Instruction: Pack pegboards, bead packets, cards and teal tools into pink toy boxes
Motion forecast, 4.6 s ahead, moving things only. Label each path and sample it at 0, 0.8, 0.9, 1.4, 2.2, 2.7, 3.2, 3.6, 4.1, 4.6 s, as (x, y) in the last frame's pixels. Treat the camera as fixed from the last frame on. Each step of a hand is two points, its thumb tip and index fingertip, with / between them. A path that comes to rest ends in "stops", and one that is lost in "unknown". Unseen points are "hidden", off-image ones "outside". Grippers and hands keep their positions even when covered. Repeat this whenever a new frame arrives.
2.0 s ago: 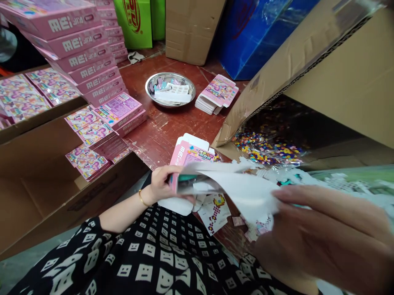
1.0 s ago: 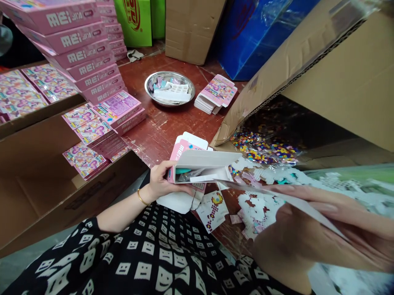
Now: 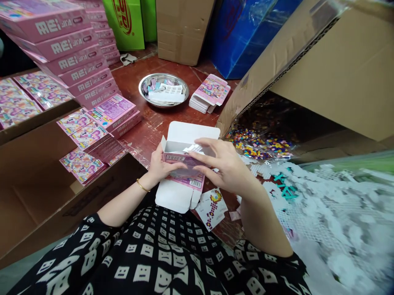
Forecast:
pink toy box: (188, 156) (188, 158) (188, 158) (187, 157) (190, 155) (190, 153) (194, 161) (185, 166) (184, 159) (175, 159)
white pattern card: (194, 150) (192, 161) (195, 160) (186, 161) hidden hidden hidden hidden hidden hidden
left hand: (187, 168)/(174, 147) (187, 180)/(174, 155) (187, 179)/(174, 155) (188, 174)/(176, 155) (190, 175)/(176, 150) (183, 162)/(169, 137) (174, 168)/(177, 157) (178, 169)/(185, 158) (175, 167)/(182, 158) (164, 168)/(169, 160)
right hand: (196, 165)/(187, 155) (203, 162)/(192, 159) (204, 160)/(193, 156) (197, 157)/(188, 161) (196, 159)/(191, 163) (212, 159)/(215, 139) (189, 176)/(196, 155) (194, 170)/(185, 157) (197, 167)/(188, 158) (187, 171)/(179, 157)

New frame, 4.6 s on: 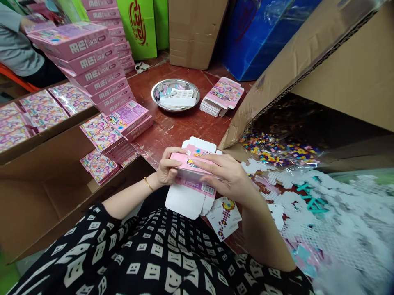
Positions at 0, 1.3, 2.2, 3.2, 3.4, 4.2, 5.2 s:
pink toy box: (192, 166) (120, 112) stops
pink toy box: (188, 194) (193, 179) (219, 163) (207, 168) (209, 169) (209, 165) (186, 221)
left hand: (176, 172)/(181, 164) (136, 120)/(129, 112) (200, 165)/(197, 168) (198, 175)/(195, 157) (199, 177)/(204, 163) (203, 162)/(206, 160) unknown
right hand: (199, 176)/(191, 162) (195, 167)/(199, 156) (231, 161)/(270, 139) (208, 179)/(221, 171) (216, 181)/(214, 166) (223, 172)/(215, 158) (238, 279)/(207, 240)

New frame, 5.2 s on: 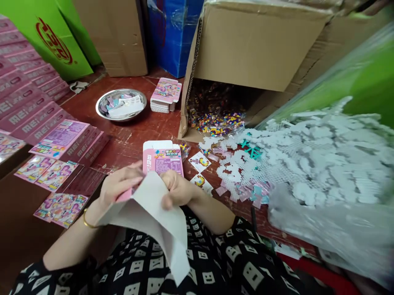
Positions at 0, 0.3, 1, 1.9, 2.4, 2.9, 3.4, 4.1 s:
pink toy box: (145, 209) (145, 185) (165, 189) (159, 183) stops
pegboard and bead kit bundle: hidden hidden (209, 143) (206, 144) (203, 144) (206, 143) (208, 142) (177, 156)
right hand: (174, 225)/(165, 215) (184, 159)/(182, 163) (214, 158)/(217, 159) (213, 153)/(207, 143) (206, 147)/(201, 140) unknown

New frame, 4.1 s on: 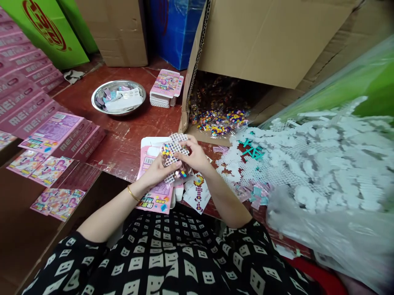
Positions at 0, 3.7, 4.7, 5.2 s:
pink toy box: (154, 187) (161, 186) (162, 174) (163, 167)
pegboard and bead kit bundle: (175, 156) (175, 175) (180, 165) (184, 157)
left hand: (178, 157)/(178, 153) (169, 187)/(155, 158) unknown
right hand: (180, 149)/(183, 142) (173, 178)/(173, 159) unknown

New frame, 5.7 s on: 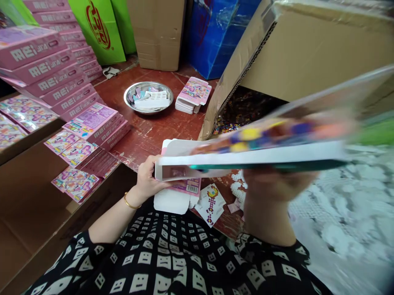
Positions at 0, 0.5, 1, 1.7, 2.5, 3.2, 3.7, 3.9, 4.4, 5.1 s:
pink toy box: (182, 166) (183, 164) (189, 165) (183, 164) (188, 162) (89, 115) stops
pink toy box: (177, 193) (177, 193) (177, 193) (177, 193) (177, 193) (178, 179) (183, 177) (182, 191) (186, 208) (186, 238)
pegboard and bead kit bundle: (265, 149) (187, 162) (188, 172) hidden hidden hidden hidden hidden hidden hidden
left hand: (181, 184)/(166, 161) (183, 178)/(172, 160) (180, 174)/(175, 168) (178, 167)/(179, 163) (161, 176)/(151, 163) (93, 129)/(83, 120) (179, 184)/(166, 159) (182, 196)/(191, 185) (185, 190)/(180, 183) (189, 204)/(182, 200)
right hand: (244, 170)/(262, 119) (194, 166)/(190, 161) (193, 177)/(196, 171) (197, 169)/(186, 162) (210, 163)/(216, 143) (181, 163)/(184, 154) (184, 150)/(192, 156) (186, 165)/(187, 169) (199, 187)/(192, 186) (202, 199)/(197, 196)

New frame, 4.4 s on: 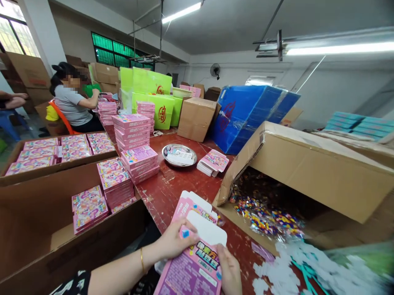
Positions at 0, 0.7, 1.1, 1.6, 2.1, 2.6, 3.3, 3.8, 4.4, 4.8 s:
pink toy box: (196, 264) outside outside (190, 259) outside (196, 259) (186, 238) (189, 229) stops
packet of colorful beads: hidden hidden hidden hidden hidden hidden (269, 225) (235, 221) (197, 230) (204, 232)
white pattern card: hidden hidden (234, 286) (234, 286) (234, 286) (234, 286) (234, 286) (234, 286) (223, 293) (286, 274)
left hand: (199, 238)/(193, 233) (200, 260)/(192, 256) (196, 273)/(190, 256) (192, 227)/(183, 222) (191, 263)/(197, 249) (200, 265)/(190, 242) (191, 228)/(181, 204) (221, 245)/(215, 219) (206, 239)/(197, 226) (210, 238)/(203, 234)
right hand: (212, 245)/(204, 245) (214, 261)/(207, 259) (206, 279)/(202, 271) outside/(218, 258) outside unknown

